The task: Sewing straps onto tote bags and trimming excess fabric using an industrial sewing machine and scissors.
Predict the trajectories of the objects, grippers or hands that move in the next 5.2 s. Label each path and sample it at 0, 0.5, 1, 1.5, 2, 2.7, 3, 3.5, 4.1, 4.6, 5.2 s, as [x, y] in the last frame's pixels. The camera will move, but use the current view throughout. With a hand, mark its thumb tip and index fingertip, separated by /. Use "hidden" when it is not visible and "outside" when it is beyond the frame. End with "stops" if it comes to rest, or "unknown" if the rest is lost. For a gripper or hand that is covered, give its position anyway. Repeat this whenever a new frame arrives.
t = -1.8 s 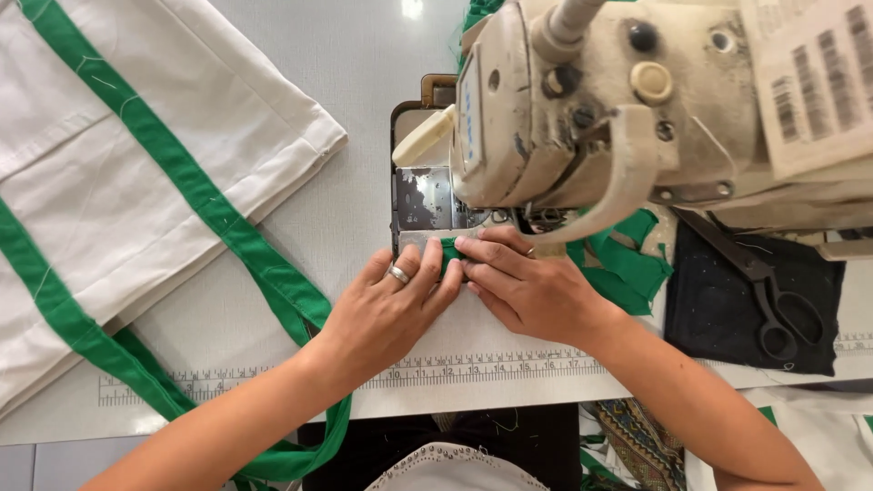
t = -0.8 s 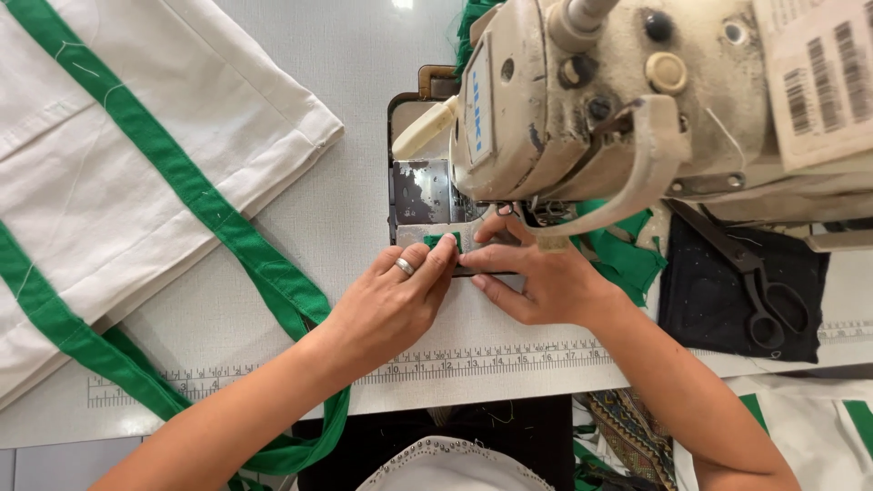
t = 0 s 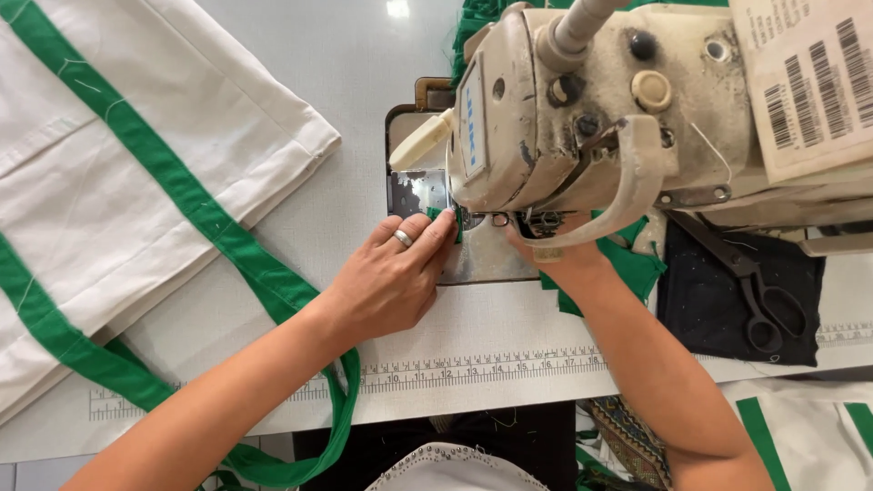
left hand: [432, 274]/[451, 234] [432, 268]/[454, 218] [432, 277]/[451, 227] [433, 280]/[452, 225] [432, 275]/[451, 223] [428, 274]/[448, 222] [429, 270]/[448, 220] [429, 268]/[452, 218] [432, 242]/[436, 234] [441, 234]/[441, 228] [438, 235]/[444, 231]
right hand: [462, 237]/[467, 225] [488, 231]/[494, 221] [519, 243]/[524, 236] [513, 249]/[518, 242] [517, 254]/[523, 246] [521, 257]/[527, 249] [522, 259]/[529, 252] [506, 211]/[515, 206] [491, 218]/[502, 198] [447, 182]/[462, 183] [461, 189]/[469, 209]

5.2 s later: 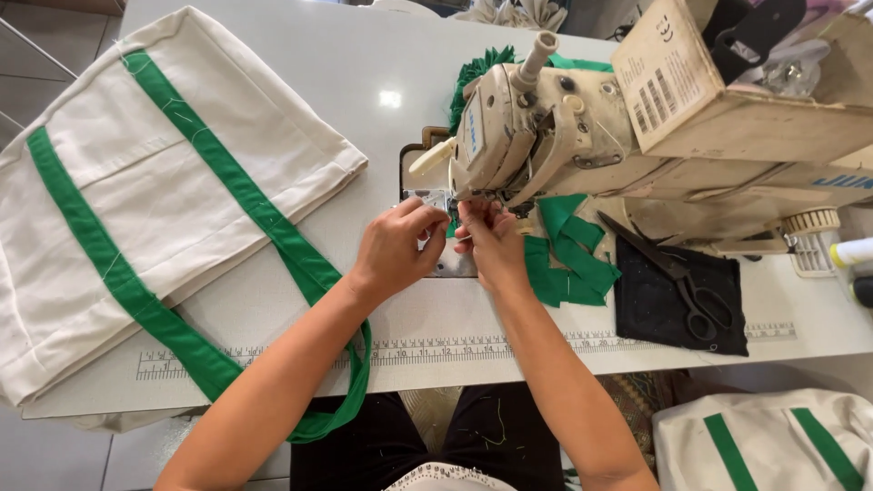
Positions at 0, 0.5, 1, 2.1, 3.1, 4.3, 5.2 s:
black tailor scissors: [677, 271] [677, 271] [677, 271] [678, 278] [722, 290] [653, 258] [653, 258]
left hand: [444, 224]/[448, 223] [455, 235]/[459, 232] [489, 308]/[512, 305] [565, 328]/[563, 324] [448, 277]/[445, 278] [449, 215]/[447, 215] [450, 214]/[447, 218]
right hand: [458, 202]/[464, 218] [525, 197]/[529, 198] [535, 316]/[540, 318] [653, 255]/[653, 243] [627, 279]/[608, 269] [459, 223]/[483, 210] [464, 222]/[499, 210]

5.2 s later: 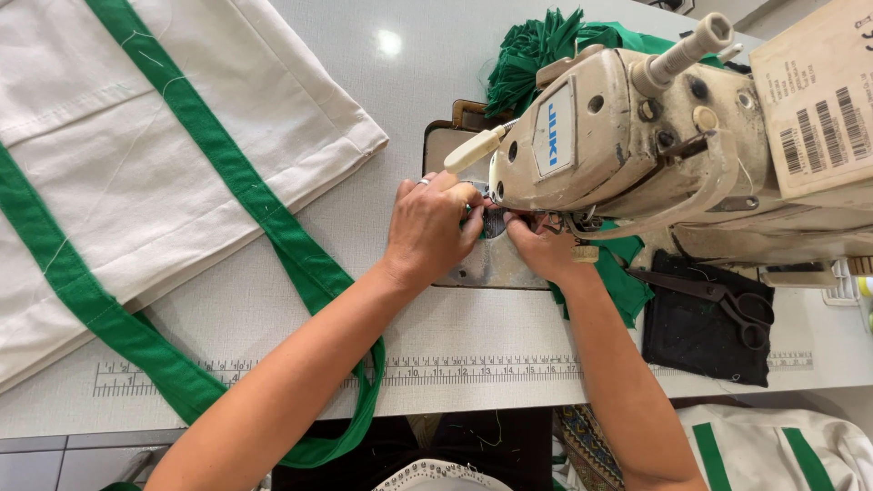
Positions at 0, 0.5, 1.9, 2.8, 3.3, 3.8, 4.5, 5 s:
right hand: [486, 213]/[524, 200] [487, 213]/[526, 196] [490, 223]/[525, 205] [491, 221]/[523, 200] [489, 215]/[525, 201] [494, 207]/[522, 195] [489, 201]/[509, 194] [489, 233]/[521, 204]

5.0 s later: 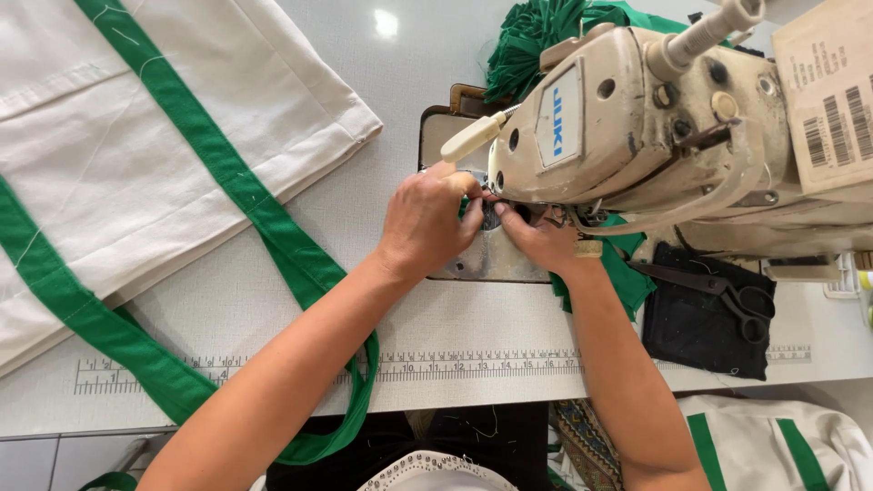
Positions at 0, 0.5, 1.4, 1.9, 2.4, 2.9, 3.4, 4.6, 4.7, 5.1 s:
right hand: [489, 224]/[522, 194] [505, 224]/[525, 204] [487, 208]/[526, 189] [482, 200]/[525, 192] [494, 207]/[534, 199] [496, 217]/[529, 204] [504, 221]/[528, 203] [501, 218]/[527, 201] [499, 220]/[526, 202] [491, 213]/[521, 189]

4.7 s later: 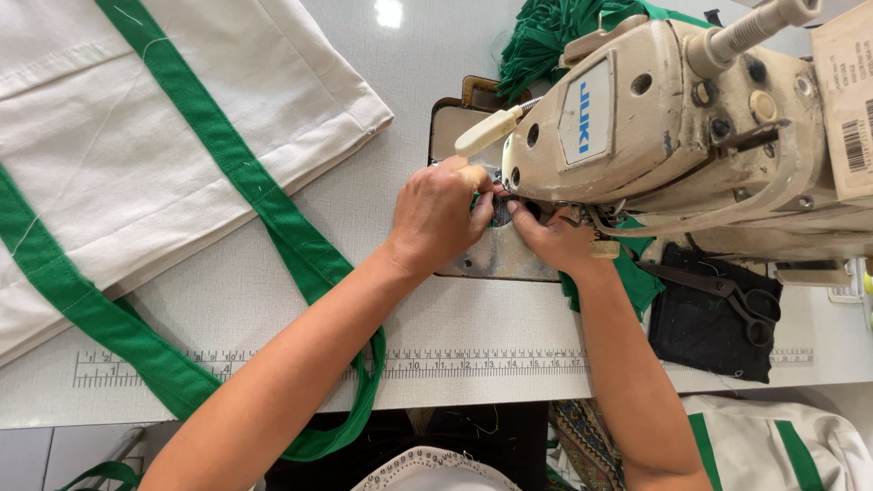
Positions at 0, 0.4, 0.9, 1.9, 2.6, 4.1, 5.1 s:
right hand: [508, 216]/[535, 198] [499, 209]/[530, 186] [499, 207]/[534, 185] [501, 210]/[535, 190] [497, 207]/[536, 185] [507, 192]/[546, 186] [500, 204]/[513, 188]

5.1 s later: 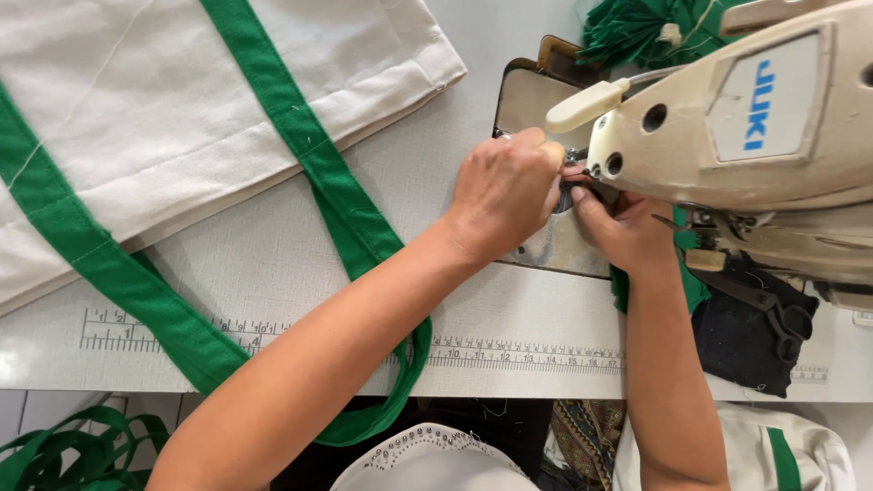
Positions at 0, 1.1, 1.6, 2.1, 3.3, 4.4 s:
right hand: [560, 188]/[574, 172] [554, 179]/[569, 176] [552, 180]/[567, 177] [552, 181]/[567, 173] [553, 183]/[564, 175] [563, 178]/[594, 192]

